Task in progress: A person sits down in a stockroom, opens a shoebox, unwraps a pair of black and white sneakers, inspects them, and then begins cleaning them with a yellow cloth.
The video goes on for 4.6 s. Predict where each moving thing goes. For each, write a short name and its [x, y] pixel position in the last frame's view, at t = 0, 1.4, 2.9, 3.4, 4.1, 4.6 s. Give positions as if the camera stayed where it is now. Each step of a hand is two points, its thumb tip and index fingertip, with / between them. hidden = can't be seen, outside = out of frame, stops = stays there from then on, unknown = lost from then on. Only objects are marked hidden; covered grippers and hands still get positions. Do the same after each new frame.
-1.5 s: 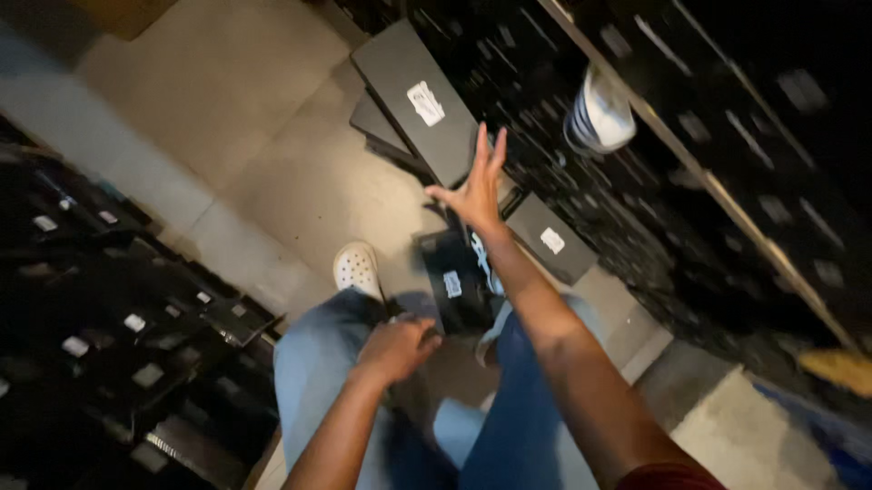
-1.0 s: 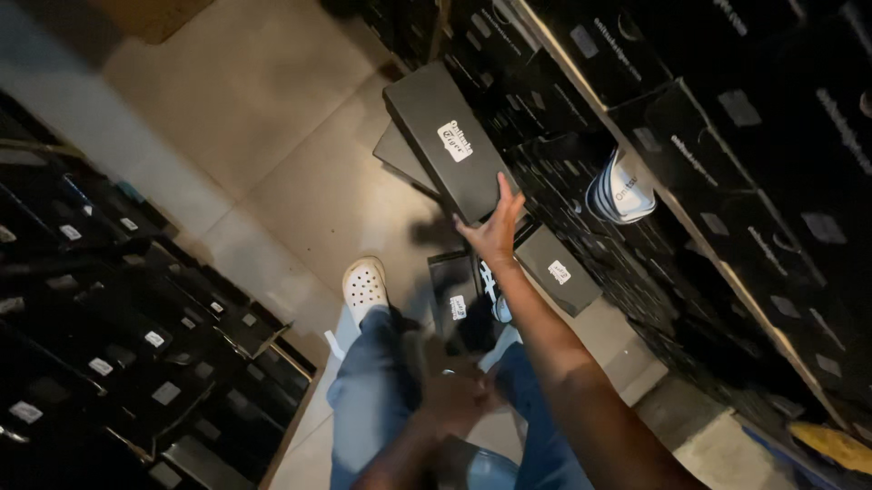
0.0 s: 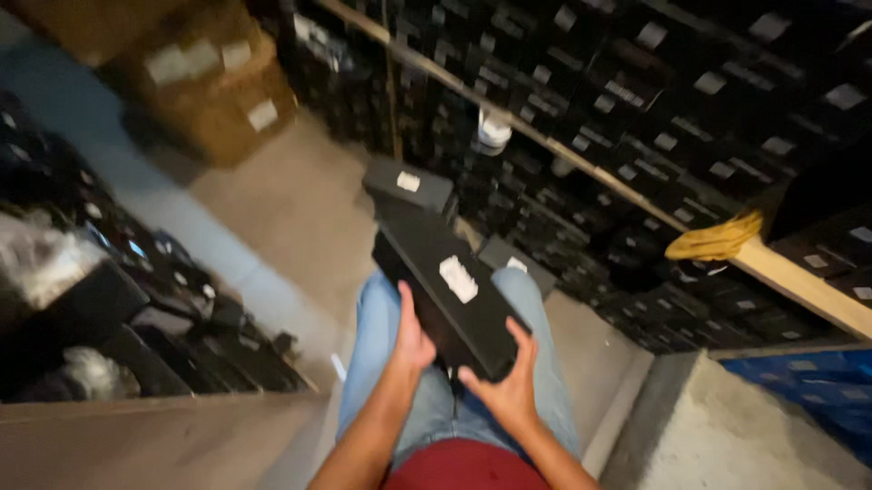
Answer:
black shoebox with hinged lid: [450, 293] [473, 320] [516, 323] [486, 299] [495, 338] [495, 338]
white tissue paper: hidden [448, 355] [473, 341] [465, 340] [566, 317] [413, 272]
left hand: [405, 289]/[446, 288] [420, 324]/[381, 318] [461, 327]/[421, 297] [427, 320]/[397, 296] [568, 442]/[537, 317] [393, 308]/[417, 288]
right hand: [462, 382]/[511, 328] [553, 367]/[566, 349] [469, 376]/[511, 321] [495, 345]/[509, 316] [617, 294]/[645, 251] [600, 287]/[588, 271]

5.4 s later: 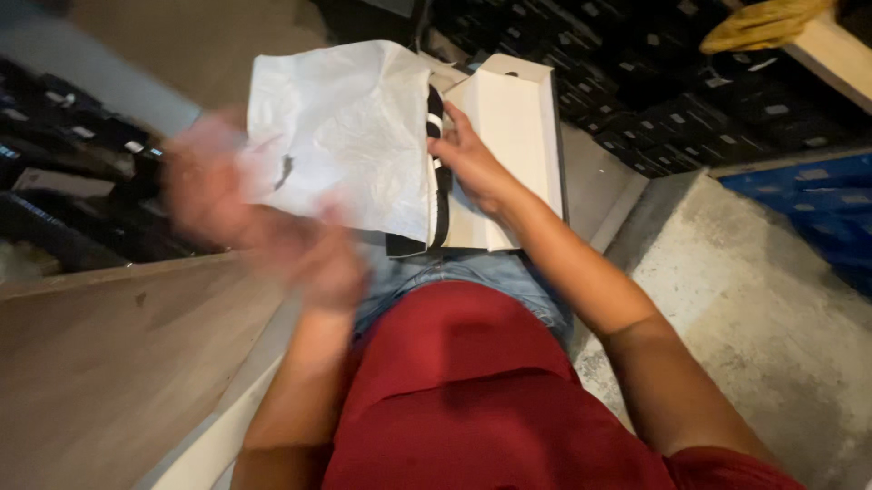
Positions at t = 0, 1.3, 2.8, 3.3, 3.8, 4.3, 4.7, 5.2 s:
black shoebox with hinged lid: [477, 170] [475, 155] [471, 153] [466, 134] [530, 114] stops
white tissue paper: [341, 143] [365, 227] [335, 159] [334, 154] [326, 167] stops
black and white sneaker: [439, 170] [307, 52] [559, 129] [621, 52] [415, 74] [464, 74] hidden hidden
left hand: [318, 211]/[284, 181] [376, 82]/[373, 96] [467, 170]/[450, 122] [386, 160]/[375, 105] [401, 116]/[390, 82] [433, 134]/[459, 118] [439, 126]/[430, 84] [346, 125]/[431, 62]
right hand: [429, 151]/[443, 111] [457, 141]/[481, 160] [633, 206]/[604, 178] [678, 81]/[680, 89] [473, 218]/[491, 216] [450, 255]/[453, 254] [521, 196]/[476, 171] [497, 228]/[478, 185]

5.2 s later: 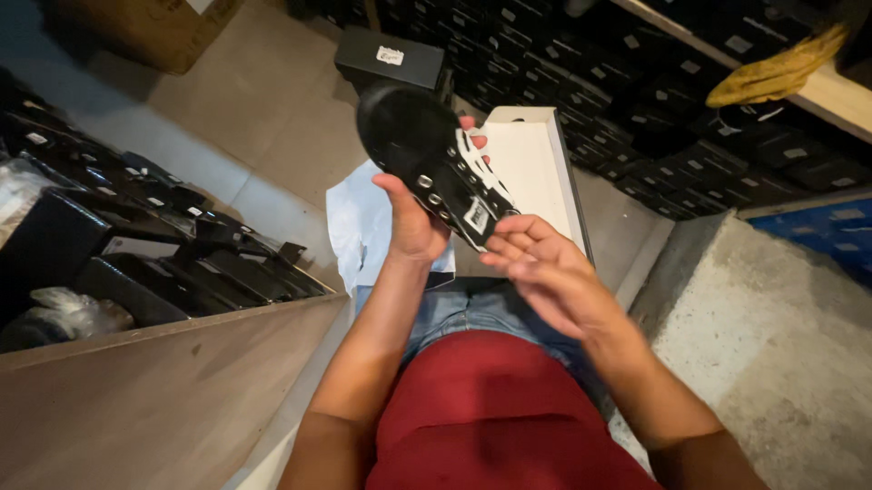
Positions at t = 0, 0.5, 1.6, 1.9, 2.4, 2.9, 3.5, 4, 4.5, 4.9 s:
black and white sneaker: [436, 166] [474, 144] [474, 193] [491, 201] [520, 216] [492, 185] [501, 178] [508, 128] [520, 143] [565, 160]
left hand: [383, 188]/[456, 132] [416, 147]/[499, 109] [374, 157]/[444, 128] [396, 143]/[455, 134] [451, 152]/[514, 152] [445, 98]/[489, 113] [451, 102]/[501, 109] [473, 126]/[520, 96] [504, 140]/[525, 124] [551, 160]/[579, 138]
right hand: [520, 274]/[500, 235] [570, 221]/[541, 217] [497, 249]/[484, 226] [529, 296]/[549, 293] [566, 297]/[532, 184] [556, 281]/[523, 244] [550, 254]/[515, 178] [629, 121]/[552, 94] [545, 207]/[542, 188] [588, 255]/[577, 182]

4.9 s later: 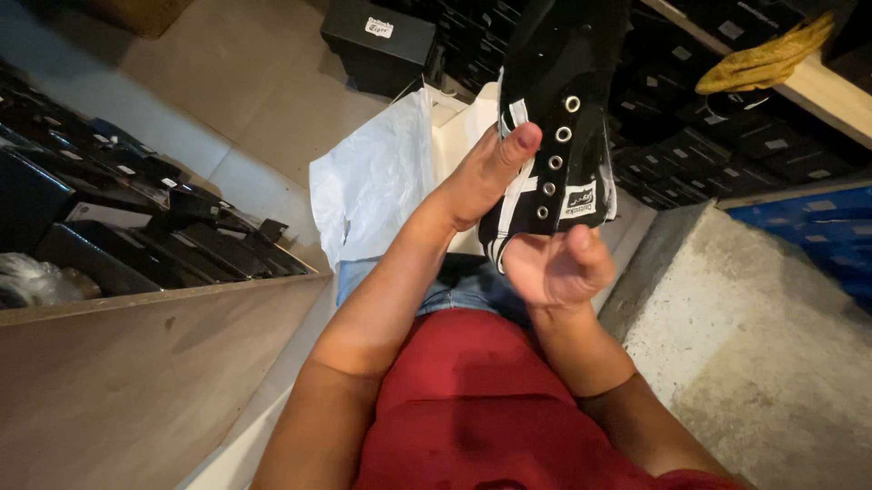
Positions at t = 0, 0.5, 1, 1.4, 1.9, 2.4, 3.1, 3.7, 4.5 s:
black shoebox with hinged lid: [461, 150] [461, 150] [461, 150] [461, 150] [462, 156] [355, 131] [360, 129] [368, 132] [404, 146]
white tissue paper: [371, 180] [371, 180] [371, 180] [371, 180] [341, 165] [283, 165] [307, 159] [310, 158] [303, 155]
black and white sneaker: [559, 136] [493, 118] [404, 110] [489, 149] [538, 118] [501, 66] [412, 32] [406, 46] [406, 46]
black and white sneaker: hidden hidden hidden hidden [447, 106] [447, 106] [447, 106] [455, 116] [467, 52]
left hand: [547, 128]/[575, 109] [446, 90]/[495, 82] [340, 77]/[391, 101] [446, 94]/[462, 98] [403, 170]/[381, 100] [270, 168]/[243, 118] [287, 127]/[254, 92] [298, 121]/[276, 86] [317, 151]/[301, 105]
right hand: [579, 228]/[572, 154] [497, 209]/[494, 156] [564, 218]/[551, 200] [518, 227]/[529, 169] [559, 180]/[567, 141] [518, 103]/[518, 86] [418, 40]/[442, 29] [470, 138]/[466, 142] [485, 61]/[490, 72]

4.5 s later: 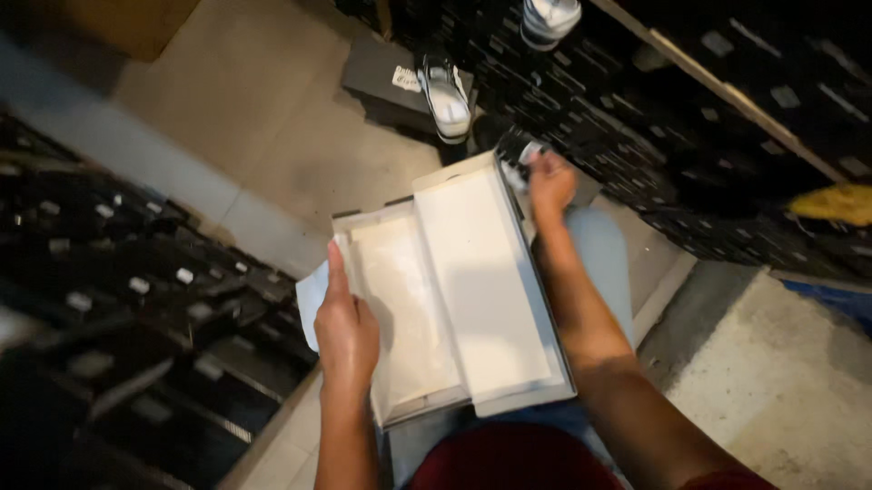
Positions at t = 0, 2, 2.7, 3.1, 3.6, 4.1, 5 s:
black shoebox with hinged lid: [450, 299] [502, 325] stops
white tissue paper: [334, 299] [408, 362] stops
black and white sneaker: [518, 157] outside [680, 451] outside outside outside [379, 296]
left hand: [351, 311]/[331, 255] [546, 430]/[507, 358] [631, 435]/[626, 362] [592, 440]/[602, 370] outside [653, 479]/[636, 437] [423, 351]/[333, 320]
right hand: [534, 150]/[539, 160] [529, 431]/[533, 405] [791, 404]/[701, 322] [811, 454]/[701, 373] [692, 379]/[658, 342] [677, 386]/[664, 350] [508, 182]/[493, 172]

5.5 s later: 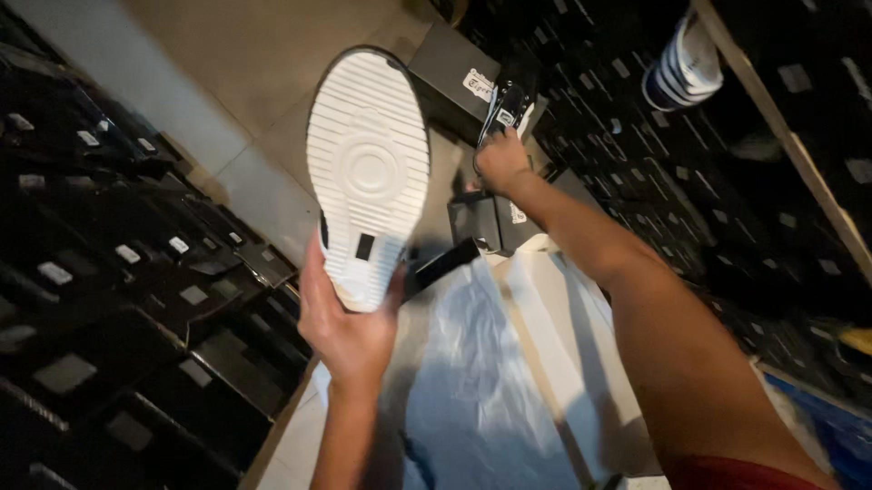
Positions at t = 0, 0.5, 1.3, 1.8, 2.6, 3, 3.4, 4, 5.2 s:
black and white sneaker: [508, 109] [526, 92] [645, 181] [642, 214] [637, 165] [556, 130] [537, 109] [550, 115] [550, 115]
black and white sneaker: [368, 177] [474, 219] [401, 279] [432, 315] [395, 289] [394, 225] [439, 134] [499, 132] [491, 97]
left hand: [407, 266]/[323, 238] [477, 302]/[404, 262] [467, 386]/[367, 356] [487, 419]/[386, 389] [474, 396]/[378, 362] [453, 345]/[383, 301] [432, 212]/[441, 192] [491, 151]/[497, 184] [497, 260]/[476, 279]
right hand: [475, 191]/[489, 166] [516, 125]/[518, 125] [739, 283]/[731, 263] [751, 310]/[742, 310] [669, 227]/[691, 199] [563, 188]/[565, 184] [523, 164]/[527, 150] [497, 164]/[495, 168] [501, 109]/[504, 86]

